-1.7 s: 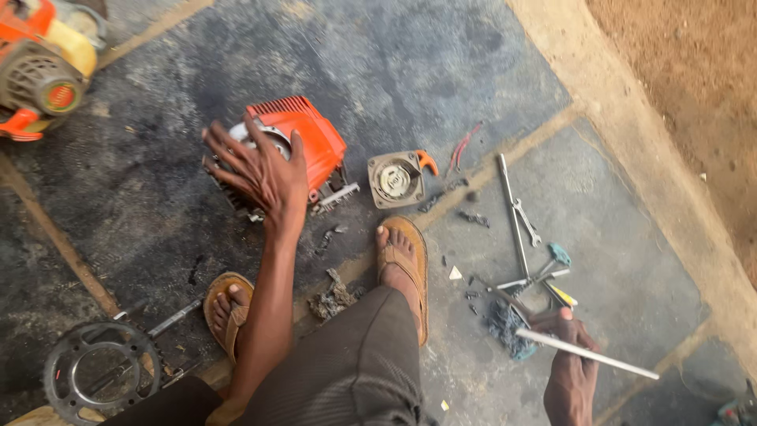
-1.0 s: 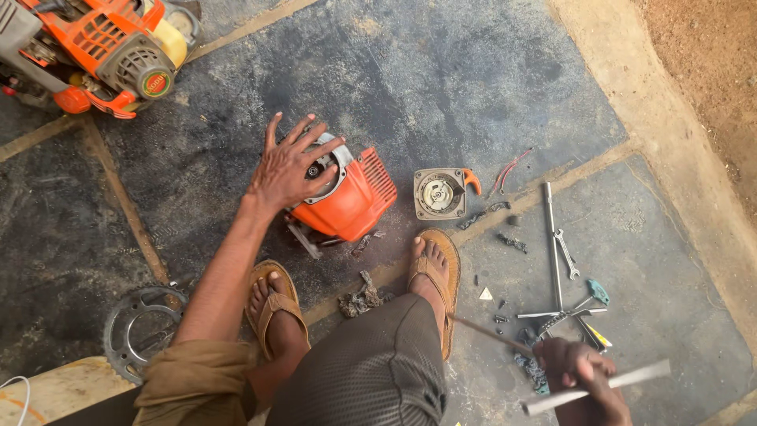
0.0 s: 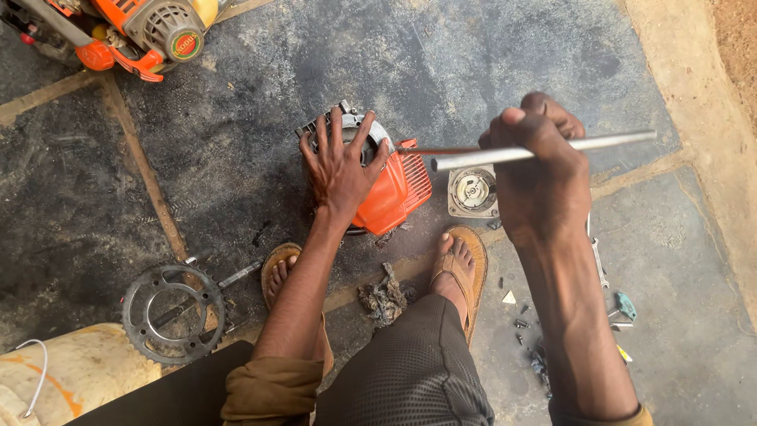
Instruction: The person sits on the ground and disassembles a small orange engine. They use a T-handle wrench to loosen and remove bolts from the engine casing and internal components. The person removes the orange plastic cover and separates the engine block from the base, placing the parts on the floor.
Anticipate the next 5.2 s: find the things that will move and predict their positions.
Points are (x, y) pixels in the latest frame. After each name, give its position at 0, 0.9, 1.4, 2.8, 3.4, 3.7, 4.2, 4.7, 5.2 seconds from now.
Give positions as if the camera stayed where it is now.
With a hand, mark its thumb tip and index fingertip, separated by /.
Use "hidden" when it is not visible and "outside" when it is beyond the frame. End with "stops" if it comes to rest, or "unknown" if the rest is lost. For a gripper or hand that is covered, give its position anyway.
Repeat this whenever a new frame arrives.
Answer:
steel T-handle wrench: (515, 150) (496, 98) (458, 123) (407, 136) (414, 186) (454, 136) (476, 145) (468, 129) (482, 127)
left hand: (386, 145)/(370, 113) (387, 145)/(371, 110) (390, 145)/(374, 110) (391, 156)/(374, 116) stops
right hand: (512, 117)/(543, 150) (510, 61)/(538, 49) (457, 99)/(455, 56) (364, 106)/(433, 35) (452, 227)/(408, 200) (428, 128)/(420, 117) (489, 130)/(452, 142) (503, 145)/(478, 105) (509, 129)/(497, 107)

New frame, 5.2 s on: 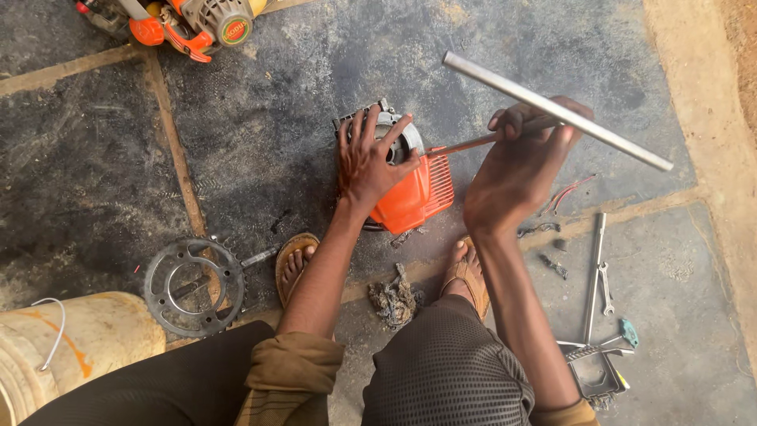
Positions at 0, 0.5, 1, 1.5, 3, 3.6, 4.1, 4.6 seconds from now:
steel T-handle wrench: (530, 123) (517, 133) (519, 129) (507, 128) (520, 147) (487, 114) (531, 123) (524, 152)
left hand: (417, 156)/(406, 117) (418, 156)/(409, 116) (417, 156)/(410, 118) (416, 155)/(406, 116) (402, 151)/(392, 117) (408, 155)/(395, 117) (423, 158)/(413, 117) (423, 156)/(414, 115)
right hand: (559, 126)/(545, 106) (549, 93)/(520, 118) (539, 132)/(530, 105) (545, 110)/(507, 118) (559, 95)/(517, 128) (538, 136)/(494, 85) (558, 127)/(525, 121) (571, 113)/(506, 150)

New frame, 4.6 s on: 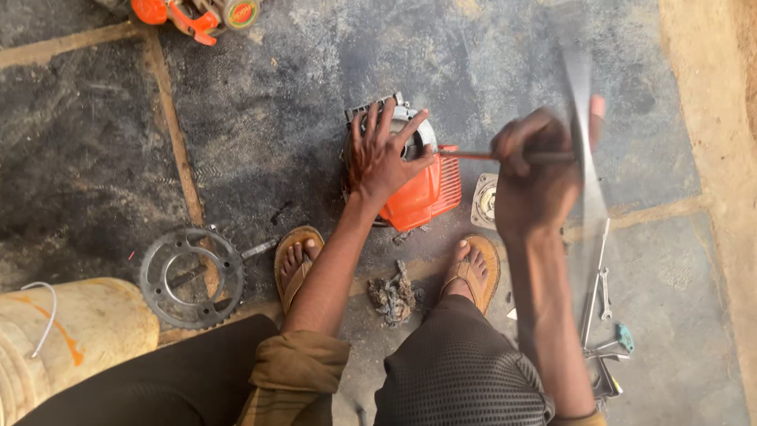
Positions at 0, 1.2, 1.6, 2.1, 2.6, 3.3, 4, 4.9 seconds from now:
steel T-handle wrench: (546, 156) (561, 124) (557, 141) (524, 162) (513, 146) (522, 164) (549, 129) (562, 138)
right hand: (601, 117)/(527, 153) (630, 102)/(541, 132) (532, 115)/(547, 114) (579, 114)/(496, 161) (576, 146)/(480, 145) (584, 149)/(492, 158) (626, 163)/(535, 149) (628, 164)/(545, 158)

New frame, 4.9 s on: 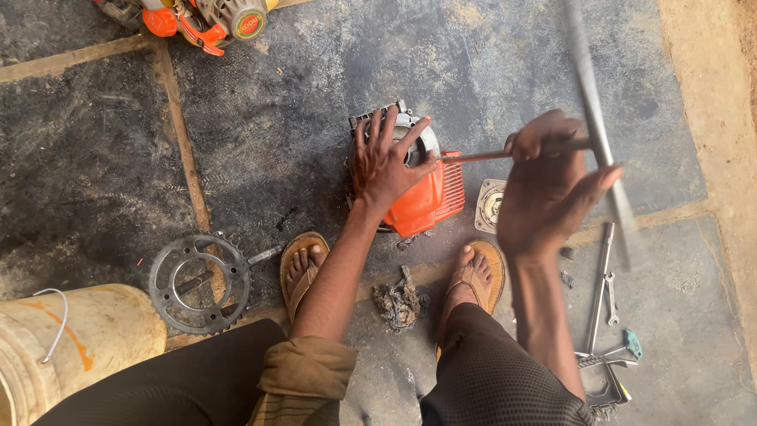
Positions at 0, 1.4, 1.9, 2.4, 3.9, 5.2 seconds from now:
steel T-handle wrench: (562, 146) (648, 391) outside outside hidden hidden
orange plastic engine cover: (427, 196) (399, 201) (399, 201) (399, 201) (423, 200) (434, 209)
left hand: (434, 162)/(426, 120) (466, 184)/(468, 185) (500, 332)/(509, 323) (490, 199)/(499, 188) (408, 124)/(404, 110) (431, 133)/(431, 127)
right hand: (627, 171)/(546, 165) (661, 375)/(616, 391) outside outside (456, 179)/(458, 170) (468, 185)/(451, 202)

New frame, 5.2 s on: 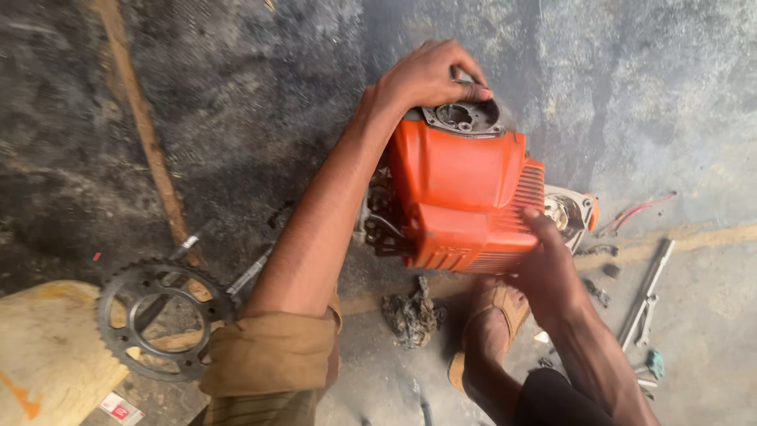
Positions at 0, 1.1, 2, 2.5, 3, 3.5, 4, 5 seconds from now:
grey metal engine block: (444, 148) (428, 137) (416, 130) (411, 131) (409, 128) (407, 128) (408, 139) (406, 140)
orange plastic engine cover: (465, 201) (506, 131) (500, 126) (499, 127) (500, 126) (496, 126) (495, 135) (489, 135)
left hand: (483, 90)/(482, 77) (428, 204)/(402, 180) (442, 190)/(408, 173) (397, 178)/(405, 168) (413, 189)/(408, 172) (412, 182)/(405, 174) (412, 192)/(404, 184) (424, 205)/(407, 183)
right hand: (531, 206)/(494, 207) (557, 212)/(500, 198) (468, 224)/(478, 185) (473, 228)/(477, 194) (463, 217)/(475, 182) (462, 209)/(475, 194) (471, 208)/(478, 193) (431, 191)/(437, 176)

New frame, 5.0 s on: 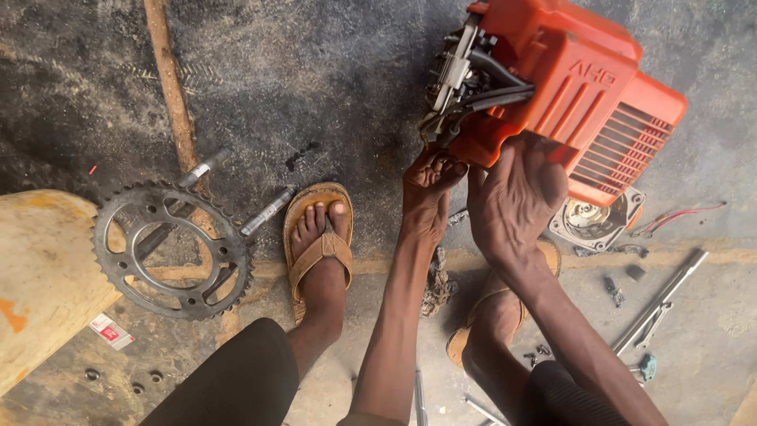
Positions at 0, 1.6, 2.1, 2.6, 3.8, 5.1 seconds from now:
grey metal engine block: (475, 90) (534, 93) (542, 91) (524, 118) (541, 142) (464, 157)
orange plastic engine cover: (574, 101) (746, 69) (729, 55) outside stops
left hand: (465, 171)/(449, 144) (467, 69)/(457, 29) (473, 55)/(474, 34) (430, 174)/(436, 167) (469, 112)/(457, 112) (409, 123)/(393, 118)
right hand: (483, 157)/(495, 141) (719, 132)/(752, 110) (672, 129)/(674, 118) (609, 226)/(671, 174) (507, 252)/(533, 226) (524, 162)/(570, 102)

